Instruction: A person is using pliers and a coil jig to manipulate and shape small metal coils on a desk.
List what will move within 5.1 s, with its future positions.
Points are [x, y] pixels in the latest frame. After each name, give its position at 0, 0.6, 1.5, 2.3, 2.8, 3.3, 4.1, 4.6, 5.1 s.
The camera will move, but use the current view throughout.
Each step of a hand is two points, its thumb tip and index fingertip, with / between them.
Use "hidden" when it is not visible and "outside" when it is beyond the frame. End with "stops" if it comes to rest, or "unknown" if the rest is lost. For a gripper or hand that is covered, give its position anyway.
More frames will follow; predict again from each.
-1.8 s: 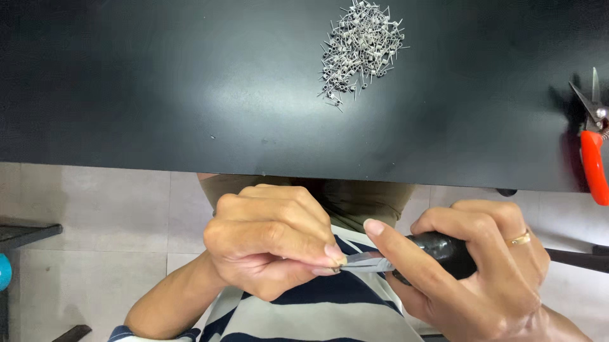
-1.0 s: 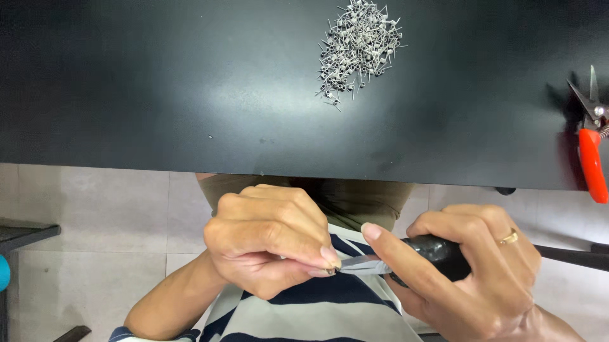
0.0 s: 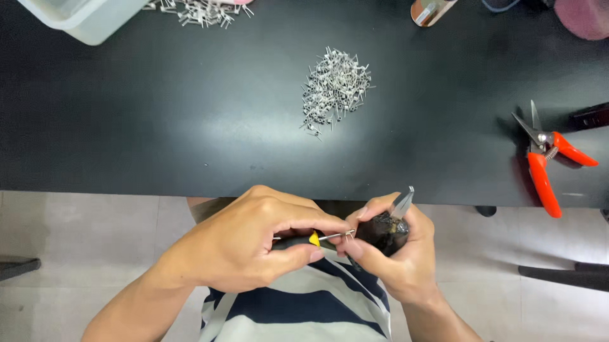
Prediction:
black-handled pliers: [385, 228] [340, 263] [326, 258] [332, 261] [329, 263] [331, 271] [364, 220] [356, 234] [351, 241]
yellow and black coil jig: [310, 239] [291, 206] [295, 203] [292, 208] [293, 206] [288, 205] [303, 213] [238, 173] [186, 133]
small metal coil: [348, 234] [323, 204] [324, 200] [318, 206] [320, 203] [314, 202] [331, 212] [267, 172] [242, 146]
left hand: [315, 247]/[351, 230] [305, 214]/[322, 204] [310, 206]/[320, 204] [304, 214]/[317, 210] [306, 213]/[317, 206] [301, 213]/[313, 203] [317, 224]/[336, 215] [253, 186]/[271, 172] [203, 141]/[211, 130]
right hand: [343, 242]/[365, 221] [335, 266]/[314, 240] [319, 257]/[301, 247] [326, 261]/[307, 252] [323, 265]/[303, 250] [324, 273]/[305, 257] [348, 230]/[351, 204] [340, 231]/[340, 219] [333, 240]/[332, 231]

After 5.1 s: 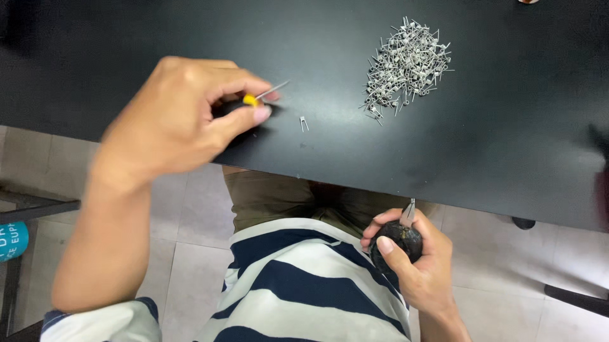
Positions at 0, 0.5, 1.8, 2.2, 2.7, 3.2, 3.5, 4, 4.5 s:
black-handled pliers: [400, 239] [477, 263] [565, 144] [569, 149] [569, 151] [574, 149] [575, 145] [592, 148] [578, 141]
yellow and black coil jig: [248, 101] [226, 57] [305, 46] [271, 19] [339, 37] [338, 20] [328, 69] [237, 94] [255, 89]
left hand: [265, 112]/[273, 100] [250, 76]/[229, 13] [310, 64]/[312, 11] [277, 34]/[265, 22] [338, 55]/[343, 13] [341, 36]/outside [329, 87]/[334, 29] [259, 100]/[280, 91] [264, 97]/[289, 67]
right hand: [380, 236]/[379, 225] [458, 269]/[454, 240] [533, 143]/[564, 120] [534, 146]/[565, 122] [539, 145]/[567, 123] [542, 145]/[570, 122] [543, 143]/[571, 122] [563, 143]/[587, 123] [547, 146]/[588, 117]

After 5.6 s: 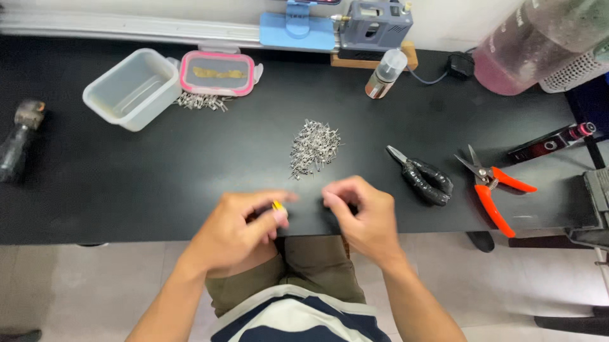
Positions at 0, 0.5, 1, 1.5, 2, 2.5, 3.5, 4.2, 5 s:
black-handled pliers: [421, 176] [421, 176] [421, 176] [385, 205] [351, 224] [348, 228] [360, 234] [358, 235] [364, 239]
yellow and black coil jig: [277, 206] [318, 252] [314, 251] [297, 210] [301, 213] [298, 216] [298, 223] stops
small metal coil: hidden [346, 243] [333, 246] [313, 194] [314, 194] [311, 198] [316, 212] [314, 209] [317, 215]
left hand: [281, 215]/[297, 202] [328, 263]/[341, 251] [323, 258]/[339, 244] [302, 212]/[316, 187] [309, 219]/[318, 187] [304, 222]/[314, 190] [301, 229]/[316, 210] [305, 228]/[312, 202] [309, 228]/[318, 216]
right hand: [328, 195]/[328, 198] [341, 247]/[350, 246] [350, 238]/[359, 219] [374, 211]/[375, 184] [353, 223]/[344, 197] [341, 222]/[339, 201] [360, 223]/[345, 211] [358, 235]/[346, 214] [373, 238]/[351, 218]

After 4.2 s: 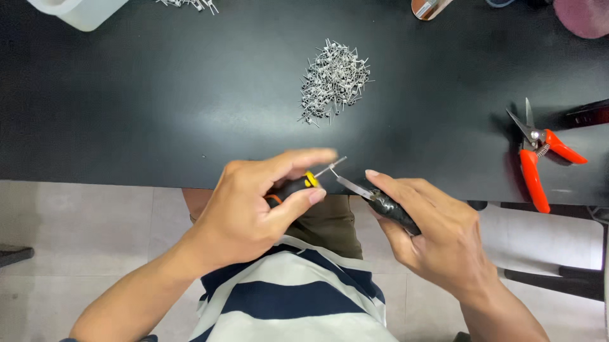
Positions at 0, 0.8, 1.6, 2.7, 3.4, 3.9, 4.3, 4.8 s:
black-handled pliers: [383, 204] [389, 208] [389, 213] [414, 239] [393, 249] [394, 251] [395, 251] [410, 240]
yellow and black coil jig: [309, 181] [311, 185] [287, 188] [276, 214] hidden hidden hidden hidden
small metal coil: [332, 167] [334, 175] [328, 186] [318, 216] [316, 268] [318, 264] [312, 263] [311, 268]
left hand: [318, 191]/[330, 158] [324, 192]/[335, 175] [316, 190]/[322, 193] [313, 214]/[314, 206] [315, 260]/[317, 251] [314, 247]/[317, 247] [309, 245]/[310, 246] [309, 251]/[308, 251]
right hand: [380, 203]/[371, 177] [397, 206]/[376, 181] [397, 208]/[373, 186] [387, 235]/[393, 205] [379, 237]/[352, 228] [391, 237]/[350, 228] [394, 237]/[355, 228] [390, 227]/[370, 215]

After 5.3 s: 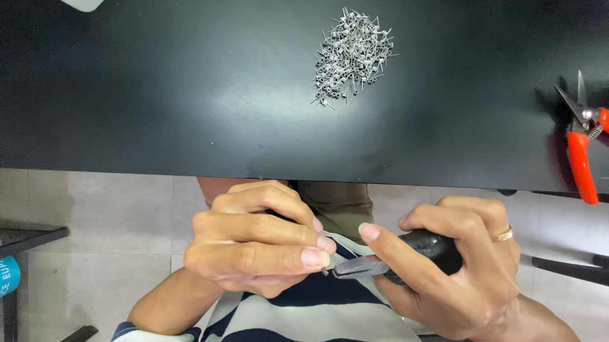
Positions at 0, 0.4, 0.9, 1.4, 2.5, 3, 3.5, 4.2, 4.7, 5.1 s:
black-handled pliers: [411, 256] [408, 254] [405, 249] [413, 251] [415, 252] [426, 226] [399, 207] [367, 238] [337, 235] [341, 233]
yellow and black coil jig: [281, 217] hidden hidden hidden hidden hidden [323, 215] [309, 184] [307, 176] [309, 178]
small metal coil: [325, 271] [323, 272] [325, 281] [330, 274] [330, 271] [331, 269] [359, 211] [340, 184] [339, 174] [339, 174]
left hand: [323, 249]/[320, 255] [316, 248]/[318, 255] [321, 267]/[325, 266] [328, 259]/[328, 257] [330, 260]/[330, 256] [333, 257]/[330, 254] [332, 226]/[364, 209] [322, 196]/[338, 183] [320, 185]/[335, 173] [322, 185]/[334, 177]
right hand: [390, 241]/[368, 230] [401, 232]/[364, 228] [383, 241]/[359, 237] [389, 235]/[365, 228] [404, 233]/[369, 229] [409, 221]/[380, 208] [387, 215]/[385, 194] [358, 239]/[341, 214] [333, 231]/[308, 217] [334, 233]/[314, 220]

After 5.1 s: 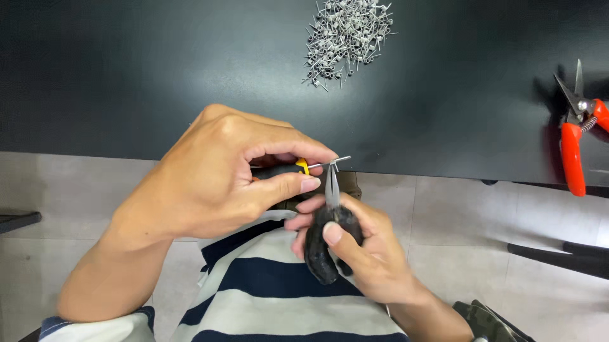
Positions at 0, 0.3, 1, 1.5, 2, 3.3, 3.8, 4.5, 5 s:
black-handled pliers: [333, 226] [340, 232] [356, 244] [391, 196] [387, 201] [387, 213] [384, 213] [392, 213] [411, 210]
yellow and black coil jig: [301, 167] [299, 172] [298, 174] [321, 196] [316, 198] [227, 86] [213, 84] [199, 82] [202, 82]
small metal coil: [334, 163] [332, 170] [328, 171] [358, 195] [352, 196] [240, 115] stops
left hand: [315, 175]/[328, 167] [313, 183]/[328, 171] [313, 188]/[327, 170] [337, 211]/[359, 196] [333, 212]/[355, 199] [258, 109]/[243, 75] [261, 105]/[238, 66] [227, 83]/[220, 57] [229, 96]/[240, 62]
right hand: [327, 226]/[304, 211] [335, 230]/[311, 214] [350, 247]/[327, 226] [354, 201]/[371, 183] [346, 202]/[367, 189] [376, 218]/[366, 198] [368, 220]/[361, 199] [380, 221]/[371, 197] [401, 221]/[389, 192]

